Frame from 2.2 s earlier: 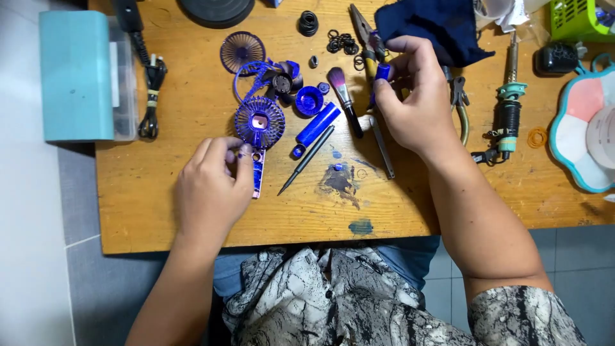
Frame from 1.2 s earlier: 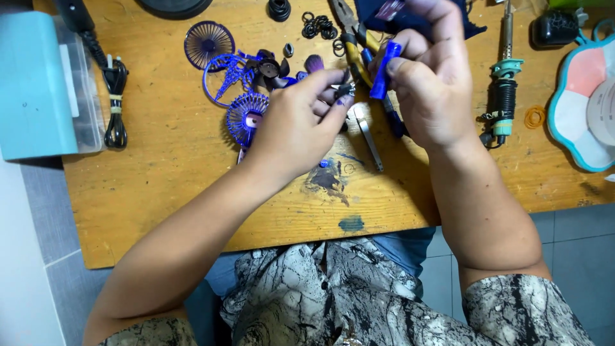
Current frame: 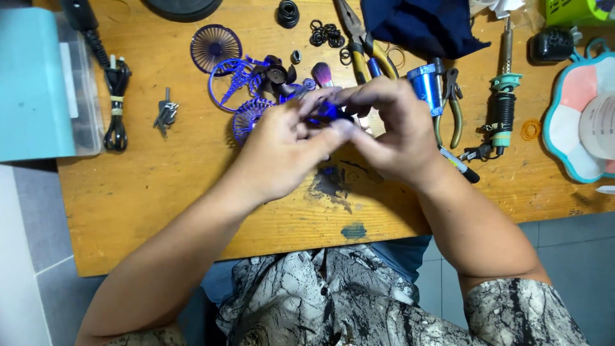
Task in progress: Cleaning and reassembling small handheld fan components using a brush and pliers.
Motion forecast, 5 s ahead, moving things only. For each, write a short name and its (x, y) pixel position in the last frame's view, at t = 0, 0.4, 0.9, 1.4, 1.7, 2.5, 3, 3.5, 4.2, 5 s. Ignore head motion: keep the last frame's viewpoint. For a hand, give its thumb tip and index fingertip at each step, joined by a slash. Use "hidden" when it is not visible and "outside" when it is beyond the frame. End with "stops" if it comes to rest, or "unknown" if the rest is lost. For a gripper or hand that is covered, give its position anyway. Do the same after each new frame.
blue battery with wired circuit board: (329, 111) (299, 107) (309, 122) (323, 138) (324, 139) (301, 119) (322, 161) (298, 105) (320, 105) (316, 132)
black rubber O-ring: hidden hidden hidden hidden hidden hidden hidden hidden (353, 51) (332, 119)
left hand: (349, 131)/(354, 110) (296, 110)/(305, 95) (310, 130)/(313, 110) (325, 146)/(328, 129) (327, 144)/(329, 128) (300, 126)/(296, 107) (328, 169)/(332, 153) (292, 113)/(294, 96) (309, 127)/(317, 101) (319, 139)/(326, 102)
right hand: (341, 125)/(354, 99) (360, 84)/(365, 64) (362, 82)/(371, 48) (341, 70)/(346, 46) (340, 68)/(349, 62) (345, 76)/(356, 63) (317, 40)/(311, 14) (320, 25)/(337, 34) (363, 48)/(359, 46) (336, 128)/(333, 114)

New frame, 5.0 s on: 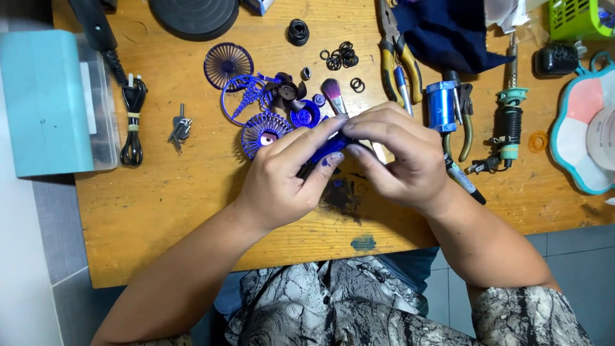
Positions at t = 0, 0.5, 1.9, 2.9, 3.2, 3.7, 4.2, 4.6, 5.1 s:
blue battery with wired circuit board: (329, 148) (330, 145) (328, 151) (327, 151) (326, 149) (330, 149) (329, 148) (334, 141) (343, 145)
black rubber O-ring: (345, 136) (348, 135) (347, 143) (344, 143) (343, 141) (348, 140) (353, 139) (357, 132) (355, 142)
left hand: (331, 155)/(339, 119) (335, 153)/(342, 124) (332, 155)/(341, 134) (331, 157)/(340, 136) (331, 156)/(340, 136) (333, 162)/(343, 141) (334, 153)/(331, 137) (321, 152)/(337, 127) (328, 159)/(336, 136)
right hand: (348, 144)/(345, 131) (351, 147)/(355, 134) (346, 148)/(353, 142) (347, 148)/(348, 143) (347, 146)/(348, 143) (368, 138)/(361, 129) (356, 147)/(349, 126) (362, 141)/(357, 117) (350, 153)/(346, 131)

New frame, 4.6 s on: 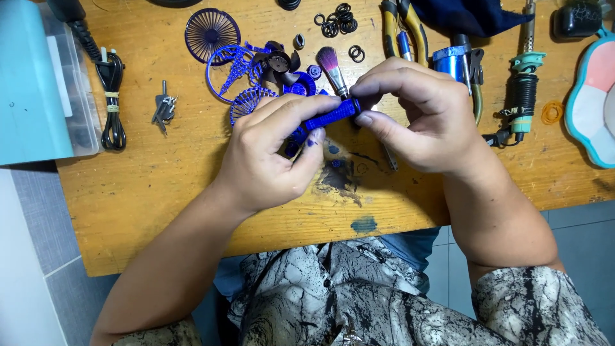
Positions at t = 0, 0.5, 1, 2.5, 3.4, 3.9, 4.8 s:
blue battery with wired circuit board: (331, 116) (341, 121) (342, 122) (353, 117) (353, 126) stops
black rubber O-ring: (357, 106) (354, 118) (351, 119) (343, 119) (339, 126) stops
left hand: (317, 130)/(333, 101) (324, 137)/(333, 111) (324, 136)/(333, 115) (328, 131)/(328, 111) (335, 132)/(332, 131) (337, 135)/(333, 141) (334, 134)/(339, 119)
right hand: (362, 116)/(356, 89) (348, 130)/(344, 105) (352, 128)/(346, 107) (348, 136)/(348, 103) (340, 133)/(341, 112) (335, 139)/(333, 114) (337, 137)/(339, 111)

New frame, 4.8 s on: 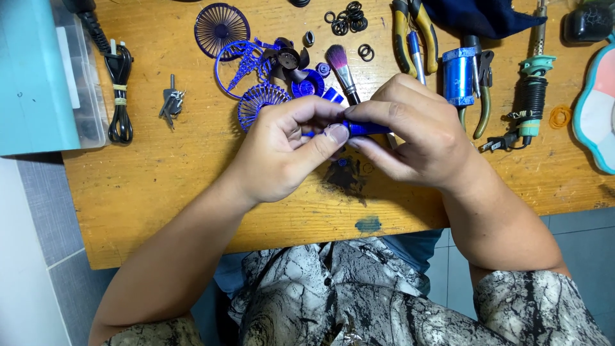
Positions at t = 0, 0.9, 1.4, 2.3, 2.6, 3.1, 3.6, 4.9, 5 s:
blue battery with wired circuit board: (363, 129) (366, 132) (365, 128) (371, 159) (370, 148) (340, 88) (329, 111) (326, 122) (325, 119)
black rubber O-ring: (347, 129) (342, 135) (343, 134) (349, 159) (348, 150) (322, 104) hidden hidden hidden
black rubber O-ring: (365, 51) (365, 51) (365, 51) (365, 51) (365, 58) (364, 73) (348, 99) (350, 113) (350, 110)
left hand: (345, 134)/(350, 119) (351, 152)/(352, 128) (351, 152)/(349, 127) (353, 174)/(356, 153) (354, 164)/(353, 143) (333, 119)/(335, 74) (347, 131)/(335, 98) (338, 127)/(342, 108) (340, 127)/(341, 107)
right hand: (348, 136)/(351, 110) (332, 11)/(341, 4) (376, 8)/(379, 6) unknown

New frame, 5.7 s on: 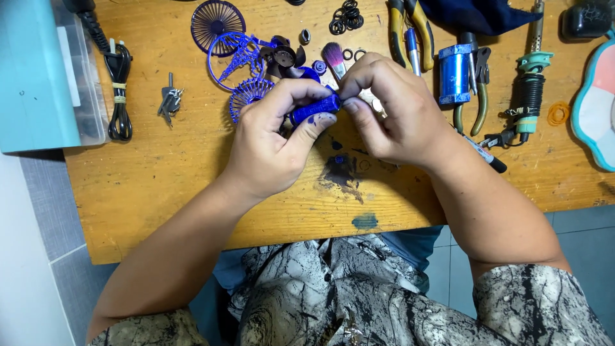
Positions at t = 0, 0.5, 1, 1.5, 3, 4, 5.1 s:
blue battery with wired circuit board: (315, 109) (321, 122) (322, 129) (324, 131) (331, 104) (345, 93) (352, 105)
black rubber O-ring: hidden hidden hidden hidden (307, 111) (320, 98) (329, 106)
black rubber O-ring: (339, 101) (346, 116) (345, 122) (345, 125) (350, 100) (350, 93) (339, 107)
left hand: (330, 116)/(325, 94) (337, 131)/(338, 111) (336, 138)/(336, 118) (339, 141)/(339, 119) (324, 120)/(321, 90) (323, 111)/(319, 84) (333, 118)/(327, 100)
right hand: (350, 97)/(349, 95) (355, 104)/(351, 103) (351, 112)/(348, 109) (353, 112)/(349, 110) (354, 110)/(350, 85) (352, 102)/(355, 74) (344, 111)/(343, 95)

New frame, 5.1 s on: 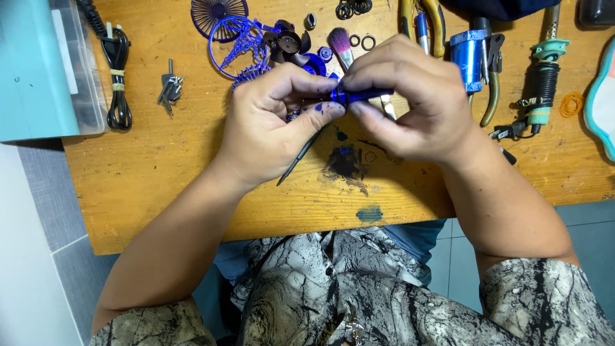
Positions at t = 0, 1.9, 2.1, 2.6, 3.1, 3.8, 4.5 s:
blue battery with wired circuit board: (359, 94) (337, 55) (349, 66) (337, 66) (344, 71) (340, 95) (339, 88)
black rubber O-ring: hidden hidden hidden hidden (387, 42) (361, 90) (347, 91)
left hand: (339, 108)/(333, 88) (312, 82)/(313, 57) (330, 97)/(326, 69) (319, 99)/(320, 70) (328, 101)/(326, 75) (339, 109)/(343, 80) (344, 116)/(335, 71)

